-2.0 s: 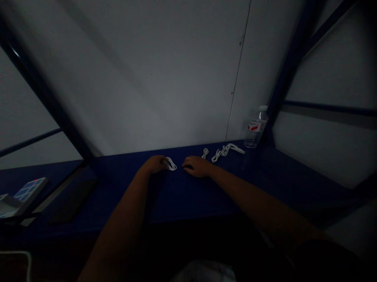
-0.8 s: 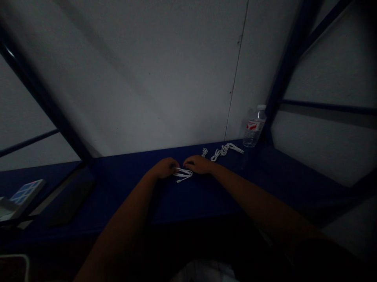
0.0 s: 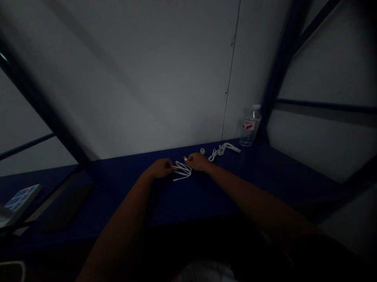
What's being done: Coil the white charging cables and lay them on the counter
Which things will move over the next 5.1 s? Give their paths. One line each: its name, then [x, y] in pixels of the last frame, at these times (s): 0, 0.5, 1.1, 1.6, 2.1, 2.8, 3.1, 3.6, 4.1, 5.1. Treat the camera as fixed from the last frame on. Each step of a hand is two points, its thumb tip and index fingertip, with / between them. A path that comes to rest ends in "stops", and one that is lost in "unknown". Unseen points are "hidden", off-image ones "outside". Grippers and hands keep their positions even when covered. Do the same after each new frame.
white charging cable: [183, 170] [184, 165] [178, 150] [177, 156] [184, 163] [183, 169] [183, 169] [182, 171] stops
left hand: [177, 170]/[173, 168] [181, 177]/[178, 173] [135, 148]/[134, 149] [111, 158]/[111, 157] [170, 152]/[173, 152] [181, 161]/[183, 161] [180, 160]/[183, 160] [182, 161]/[186, 162] [183, 162]/[187, 164] [185, 163]/[183, 165]
right hand: [186, 163]/[189, 166] [187, 157]/[188, 158] [217, 130]/[216, 131] [250, 122]/[249, 126] [198, 144]/[198, 143] [187, 158]/[185, 161] [189, 155]/[186, 158] [187, 163]/[187, 162] [186, 164]/[183, 163] [187, 160]/[187, 159]

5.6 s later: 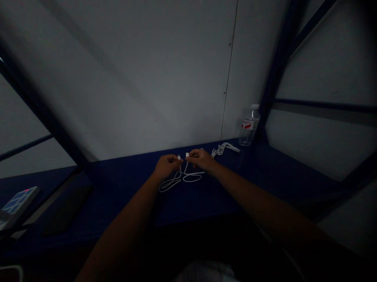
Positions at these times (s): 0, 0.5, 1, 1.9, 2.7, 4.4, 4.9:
white charging cable: [181, 176] [184, 177] [193, 176] [184, 175] [181, 172] [176, 168] [176, 174]
left hand: [183, 160]/[180, 164] [184, 160]/[185, 163] [183, 157]/[185, 159] [178, 155]/[179, 156] [178, 155]/[180, 156] [162, 163]/[160, 166] [167, 168]/[163, 170]
right hand: [186, 159]/[190, 158] [186, 159]/[185, 157] [189, 156]/[188, 156] [188, 175]/[186, 178] [190, 160]/[186, 160] [194, 158]/[195, 156] [187, 171]/[184, 163]

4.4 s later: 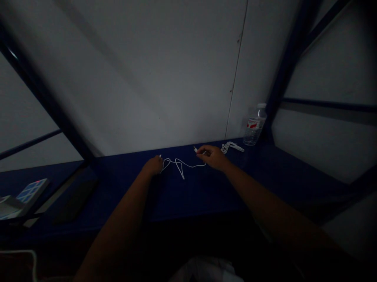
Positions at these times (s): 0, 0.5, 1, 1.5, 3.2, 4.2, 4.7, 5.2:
white charging cable: [179, 165] [179, 171] [191, 173] [177, 162] [175, 166] [170, 154] [175, 154] [184, 168]
left hand: [166, 160]/[163, 162] [170, 165]/[166, 167] [176, 174]/[176, 176] [156, 148]/[163, 147] [178, 164]/[175, 163] [174, 154]/[179, 155] [174, 151]/[183, 166] [191, 178]/[188, 180]
right hand: [197, 156]/[198, 154] [190, 169]/[187, 160] [209, 140]/[210, 138] [211, 150]/[209, 147] [186, 154]/[185, 150] [191, 155]/[195, 154] [173, 166]/[180, 164] [185, 169]/[182, 162]

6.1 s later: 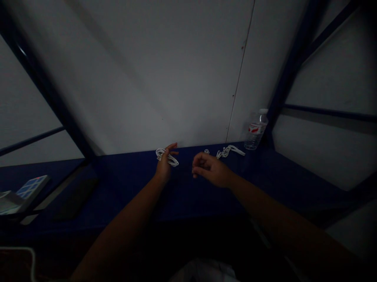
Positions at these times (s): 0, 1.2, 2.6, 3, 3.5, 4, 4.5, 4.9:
white charging cable: [167, 157] [169, 155] [183, 165] [185, 163] [183, 159] [176, 161] [179, 161] [179, 164]
left hand: [169, 150]/[175, 145] [177, 156]/[161, 139] [186, 167]/[183, 150] [185, 166]/[183, 149] [187, 161]/[188, 160] [177, 153]/[182, 165] [182, 157]/[182, 170] [180, 155]/[181, 171]
right hand: [194, 170]/[194, 165] [177, 149]/[178, 148] [180, 159]/[178, 161] [185, 176]/[179, 158] [181, 169]/[178, 167] [181, 171]/[178, 167] [184, 167]/[181, 166] [186, 172]/[178, 168]

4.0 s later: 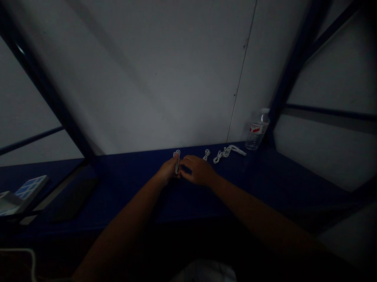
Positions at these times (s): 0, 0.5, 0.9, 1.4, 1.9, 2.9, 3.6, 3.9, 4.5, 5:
white charging cable: [177, 161] [180, 160] [179, 164] [180, 165] [183, 162] [186, 159] [185, 166] [185, 168] [179, 166] [182, 169]
black twist tie: hidden hidden hidden hidden [187, 159] [187, 162] [187, 165] [187, 168] [183, 164] [185, 168]
left hand: [178, 153]/[182, 164] [183, 157]/[183, 169] [181, 155]/[182, 170] [182, 156]/[184, 173] [182, 154]/[186, 170] [187, 163]/[188, 163] [187, 160]/[188, 162] [189, 164]/[190, 164] [182, 161]/[183, 164] [186, 164]/[186, 168]
right hand: [182, 171]/[179, 166] [185, 167]/[182, 165] [187, 171]/[179, 168] [185, 170]/[181, 169] [185, 160]/[189, 158] [186, 162]/[186, 164] [189, 166]/[189, 168] [188, 167]/[188, 170] [191, 167]/[185, 164] [188, 168]/[186, 169]

